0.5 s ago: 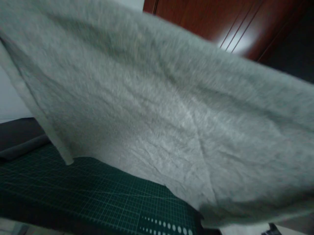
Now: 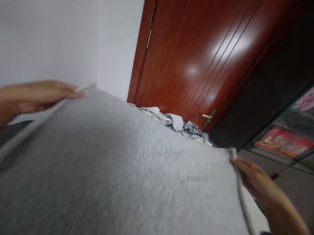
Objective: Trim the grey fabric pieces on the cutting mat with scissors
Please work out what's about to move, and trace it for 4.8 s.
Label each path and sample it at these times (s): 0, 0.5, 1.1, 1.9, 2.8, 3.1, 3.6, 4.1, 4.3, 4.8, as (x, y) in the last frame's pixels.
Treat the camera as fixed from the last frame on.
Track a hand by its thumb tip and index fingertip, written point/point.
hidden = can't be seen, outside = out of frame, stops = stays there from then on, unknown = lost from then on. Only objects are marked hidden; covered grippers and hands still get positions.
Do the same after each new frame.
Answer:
large light grey fabric piece: (132, 180) (131, 199) (134, 195) (131, 188) stops
wooden ruler: (150, 132) (150, 132) (150, 132) (150, 132) (150, 132) (150, 132) (148, 134) (155, 127) (161, 120) (180, 100)
left hand: (88, 102)/(84, 108) (99, 138)/(99, 142) (105, 139)/(102, 142) (112, 170)/(120, 154) (118, 172)/(126, 153) (129, 174)/(135, 158) (128, 173)/(134, 157) (128, 171)/(132, 156) (125, 163)/(124, 149) (123, 160)/(123, 147)
right hand: (229, 163)/(229, 163) (199, 175)/(197, 177) (199, 175)/(197, 176) (175, 190)/(175, 172) (186, 175)/(183, 167) (168, 150)/(165, 148) (153, 139)/(154, 136) (157, 132)/(158, 132) (162, 126)/(161, 125) (178, 105)/(176, 108)

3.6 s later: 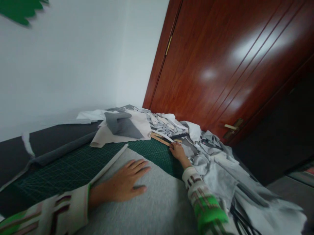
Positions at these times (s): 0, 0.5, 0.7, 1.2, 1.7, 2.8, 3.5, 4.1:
wooden ruler: (164, 142) (172, 136) (180, 129) (208, 110) (148, 171) (131, 158) (144, 165) (147, 165)
left hand: (144, 189)/(151, 170) (144, 187)/(149, 168) (141, 175)/(140, 158) (139, 171)/(139, 156) (117, 154)/(122, 147) (117, 156)/(121, 145) (120, 164)/(127, 155) (117, 156)/(122, 147)
right hand: (169, 148)/(170, 145) (173, 141)/(174, 141) (180, 135)/(179, 134) (204, 115)/(200, 117) (146, 166)/(149, 180) (131, 160)/(129, 158) (153, 175)/(148, 171) (167, 180)/(166, 179)

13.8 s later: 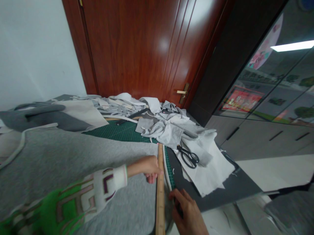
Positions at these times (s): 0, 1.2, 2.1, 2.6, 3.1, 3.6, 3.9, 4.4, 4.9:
wooden ruler: (160, 189) (157, 180) (159, 179) (163, 183) (165, 191) (167, 199) (162, 193) stops
left hand: (164, 173)/(154, 180) (164, 176)/(163, 154) (169, 178)/(167, 155) (168, 176)/(167, 155) (171, 175)/(168, 156) (171, 174)/(169, 156) (163, 164)/(163, 147) (142, 156)/(141, 142) (143, 155)/(141, 142)
right hand: (177, 210)/(170, 204) (169, 159)/(172, 165) (171, 153)/(171, 156) (176, 179)/(172, 181) (181, 217)/(177, 211) (185, 219)/(184, 233) (174, 185)/(176, 185) (159, 145)/(159, 144) (158, 144)/(158, 141)

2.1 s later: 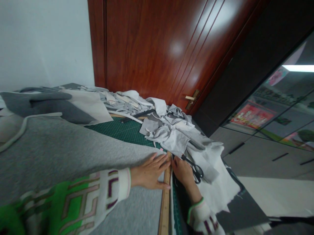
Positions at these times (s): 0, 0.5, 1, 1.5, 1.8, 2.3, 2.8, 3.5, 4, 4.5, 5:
large light grey fabric piece: (86, 157) (86, 157) (86, 157) (86, 157) (86, 157) (86, 157) (86, 157) (86, 157) (92, 184) (86, 187) (106, 171)
wooden ruler: (166, 195) (169, 200) (172, 210) (174, 222) (170, 214) (170, 214) (170, 214) (165, 190) (166, 190) (169, 189) (176, 163)
left hand: (171, 190)/(171, 163) (170, 187)/(171, 163) (174, 187)/(172, 165) (173, 185)/(172, 165) (166, 173)/(167, 153) (144, 160)/(145, 144) (145, 159)/(144, 144) (140, 154)/(137, 149) (117, 154)/(121, 149) (57, 136)/(67, 136) (88, 111)/(88, 111)
right hand: (174, 161)/(174, 163) (179, 193)/(174, 194) outside/(178, 230) outside (179, 202)/(180, 200) (163, 150)/(163, 149) (161, 148)/(161, 146) (165, 167)/(171, 169) (166, 168)/(171, 168) (165, 167)/(164, 166) (171, 135)/(173, 139)

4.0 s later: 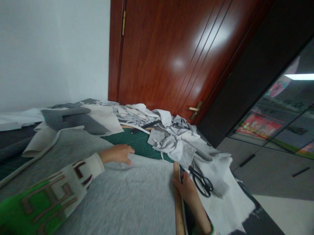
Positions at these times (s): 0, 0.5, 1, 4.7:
large light grey fabric piece: (113, 189) (106, 192) (121, 180) (121, 190)
wooden ruler: (178, 199) (181, 198) (186, 173) (166, 193)
left hand: (129, 163)/(132, 158) (81, 145)/(88, 145) (105, 124)/(105, 123) (146, 160)/(148, 154)
right hand: (175, 179)/(180, 179) (174, 177)/(173, 176) (178, 145)/(180, 149) (157, 154)/(159, 165)

